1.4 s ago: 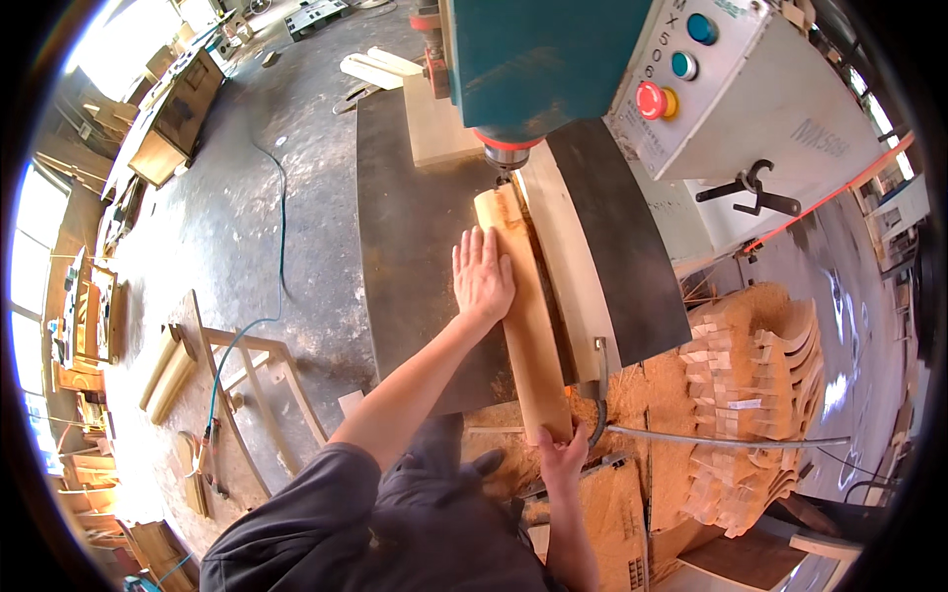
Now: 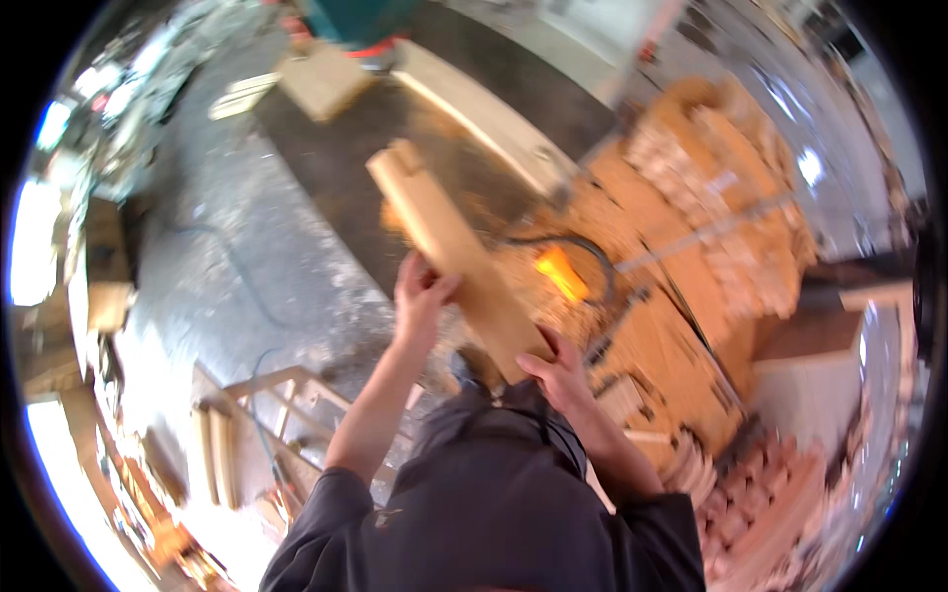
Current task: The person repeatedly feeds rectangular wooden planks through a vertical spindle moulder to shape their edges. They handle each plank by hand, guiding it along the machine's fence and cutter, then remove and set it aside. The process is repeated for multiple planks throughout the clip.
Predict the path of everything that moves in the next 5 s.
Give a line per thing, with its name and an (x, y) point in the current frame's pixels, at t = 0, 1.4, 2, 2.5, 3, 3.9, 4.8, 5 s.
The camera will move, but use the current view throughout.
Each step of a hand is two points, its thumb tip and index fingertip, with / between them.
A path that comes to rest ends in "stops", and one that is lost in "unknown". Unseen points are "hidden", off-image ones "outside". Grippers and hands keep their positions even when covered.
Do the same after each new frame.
rounded wooden plank with notched end: (462, 263) (471, 266) (589, 313) (471, 320) (436, 305) (440, 434) (420, 436) (423, 448)
left hand: (453, 274)/(431, 247) (479, 272)/(444, 250) (610, 312)/(561, 281) (487, 364)/(478, 336) (388, 379)/(416, 350) (421, 425)/(423, 422) (405, 415)/(415, 422) (406, 420)/(412, 426)
right hand: (522, 359)/(523, 325) (533, 383)/(547, 368) (574, 378)/(589, 349) (552, 373)/(551, 350) (511, 348)/(497, 325) (526, 390)/(523, 390) (497, 337)/(502, 342) (517, 353)/(521, 354)

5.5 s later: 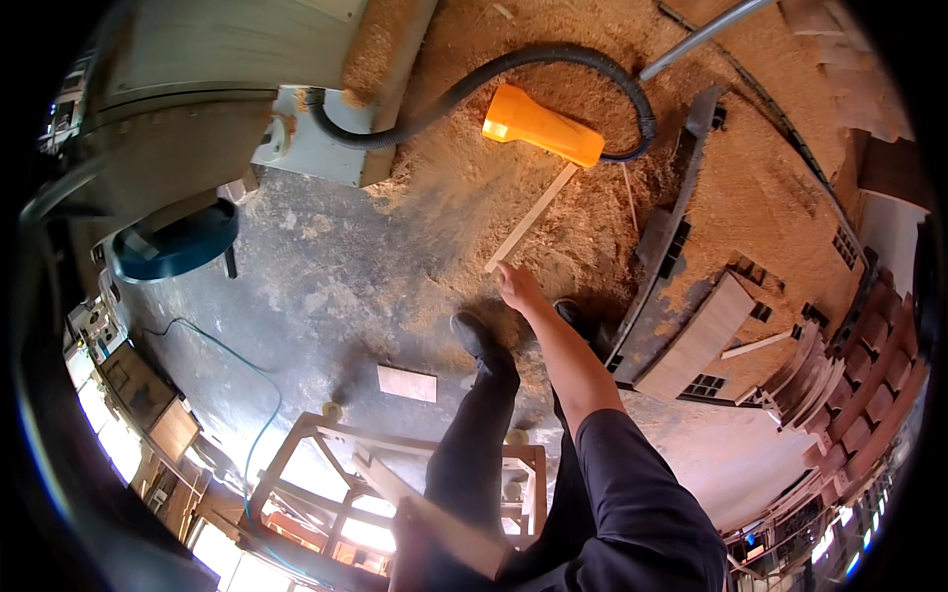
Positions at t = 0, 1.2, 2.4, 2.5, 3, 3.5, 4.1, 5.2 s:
rounded wooden plank with notched end: (430, 515) (319, 570) (76, 446) (58, 422) hidden hidden hidden hidden
left hand: (399, 501)/(412, 499) (285, 574)/(284, 556) (78, 448)/(73, 417) (60, 420)/(61, 405) unknown
right hand: (498, 277)/(499, 265) outside/(779, 583) unknown

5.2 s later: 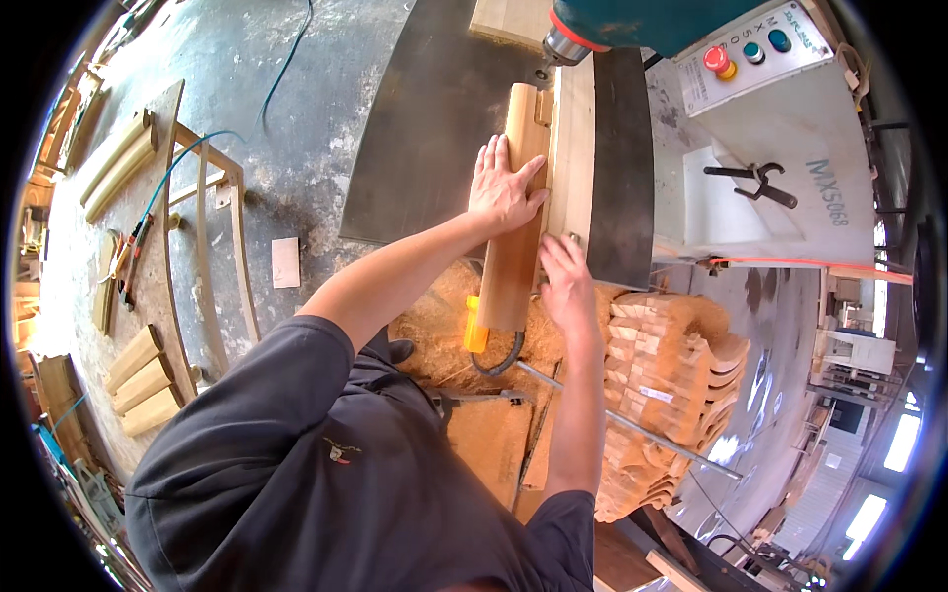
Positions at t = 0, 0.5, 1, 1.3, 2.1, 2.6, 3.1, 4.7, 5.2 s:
rounded wooden plank with notched end: (517, 207) (519, 204) (520, 182) (521, 176) (520, 162) (522, 162) (522, 159) (524, 147) (524, 139)
left hand: (542, 194)/(540, 156) (542, 200)/(539, 160) (542, 181)/(532, 137) (543, 176)/(533, 132) (540, 161)/(530, 120) stops
right hand: (549, 280)/(543, 246) (548, 269)/(542, 245) (480, 286)/(517, 255) (483, 275)/(516, 243) (488, 262)/(515, 231) (487, 261)/(514, 231) (489, 259)/(513, 231) (491, 244)/(517, 214) (494, 234)/(519, 206)

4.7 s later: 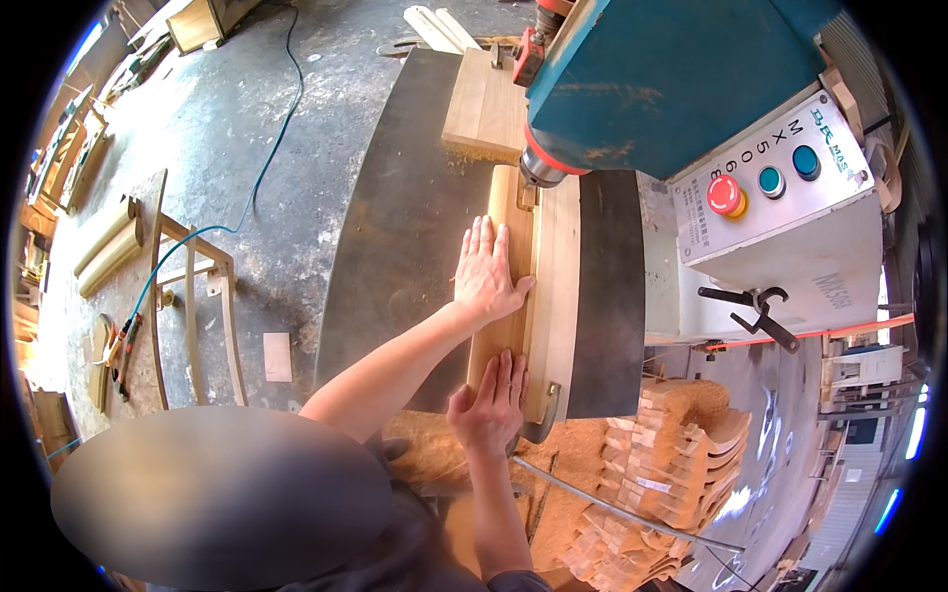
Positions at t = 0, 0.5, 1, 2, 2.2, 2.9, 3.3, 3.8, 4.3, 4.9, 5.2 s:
rounded wooden plank with notched end: (504, 281) (504, 272) (506, 267) (504, 282) (503, 293) (474, 342) (438, 371) (407, 262) (411, 273) (415, 286) (418, 293)
thin wooden strip: hidden hidden hidden hidden hidden hidden hidden outside (420, 584) outside (503, 590)
right hand: (471, 388)/(497, 358) (474, 378)/(499, 349) (473, 371)/(500, 341) (470, 389)/(495, 359) (468, 400)/(494, 370) (443, 444)/(485, 419) (440, 511)/(458, 506) (340, 531)/(338, 526) (390, 548)/(389, 548) (397, 562)/(397, 564) (450, 574)/(452, 571)

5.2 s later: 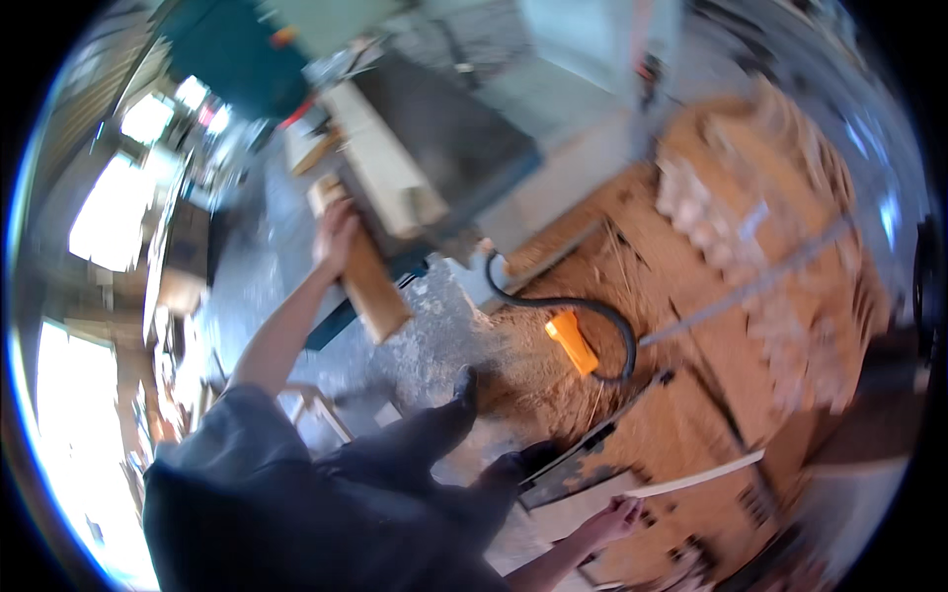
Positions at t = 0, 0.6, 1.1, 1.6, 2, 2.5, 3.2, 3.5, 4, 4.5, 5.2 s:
rounded wooden plank with notched end: (357, 259) (377, 250) (376, 246) (383, 230) (368, 213) (367, 205) (370, 200) (367, 199) (371, 205) (366, 242) (333, 264)
thin wooden strip: (696, 477) (386, 206) (399, 200) (384, 199) stops
left hand: (353, 219)/(348, 202) (381, 237)/(369, 212) (382, 232)/(363, 207) (386, 213)/(368, 193) (376, 201)/(359, 183) (375, 193)/(360, 174) (378, 190)/(359, 175) (377, 188)/(360, 174) (383, 198)/(362, 180) (373, 225)/(350, 204) (347, 252)/(319, 229)
right hand: (631, 500)/(634, 494) (441, 273)/(434, 260) (446, 253)/(449, 256) (412, 274)/(425, 254) (397, 290)/(406, 259) (397, 279)/(395, 246) (395, 275)/(394, 245) (391, 274)/(391, 245) (402, 289)/(400, 257) (395, 273)/(402, 239) (424, 250)/(418, 225)

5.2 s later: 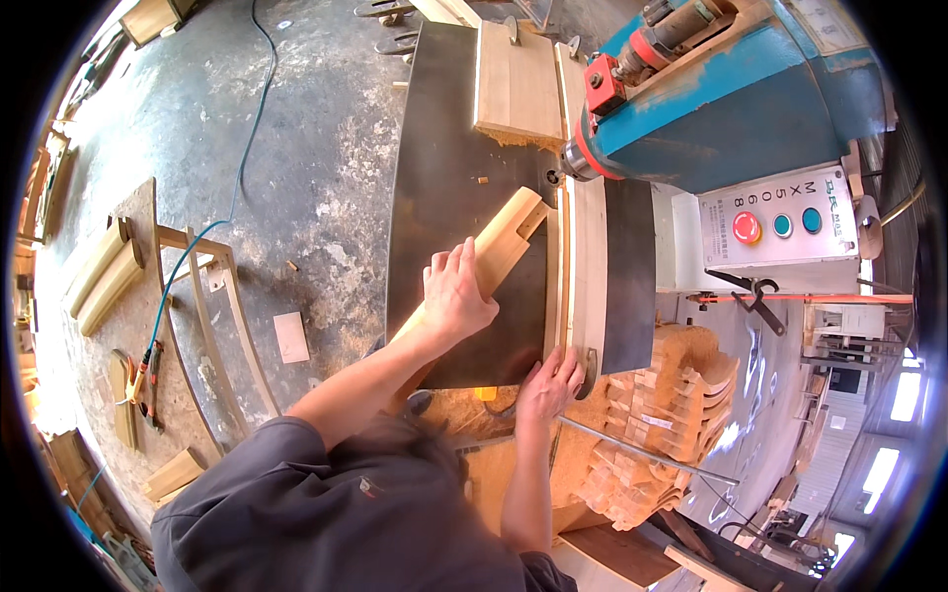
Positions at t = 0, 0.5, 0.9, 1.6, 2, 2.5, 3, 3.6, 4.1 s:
rounded wooden plank with notched end: (459, 296) (433, 297) (452, 296) (457, 307) (507, 300) (522, 278) (528, 258) (530, 246) (527, 256)
thin wooden strip: (563, 269) (558, 274) (555, 289) (631, 314) stops
thin wooden strip: (551, 290) (543, 291) (542, 302) (620, 326) stops
left hand: (482, 300)/(467, 239) (457, 310)/(433, 274) (491, 303)/(491, 258) (494, 295)/(507, 254) (528, 285)/(516, 243) (531, 269)/(524, 229) (536, 247)/(529, 207) (540, 233)/(528, 194) (539, 238)/(527, 198)
right hand: (546, 365)/(561, 349) (543, 356)/(557, 343) (535, 373)/(549, 354) (609, 384)/(623, 369) (456, 403)/(490, 376) (484, 374)/(514, 355) (492, 352)/(520, 332) (496, 339)/(523, 319) (493, 345)/(520, 324)

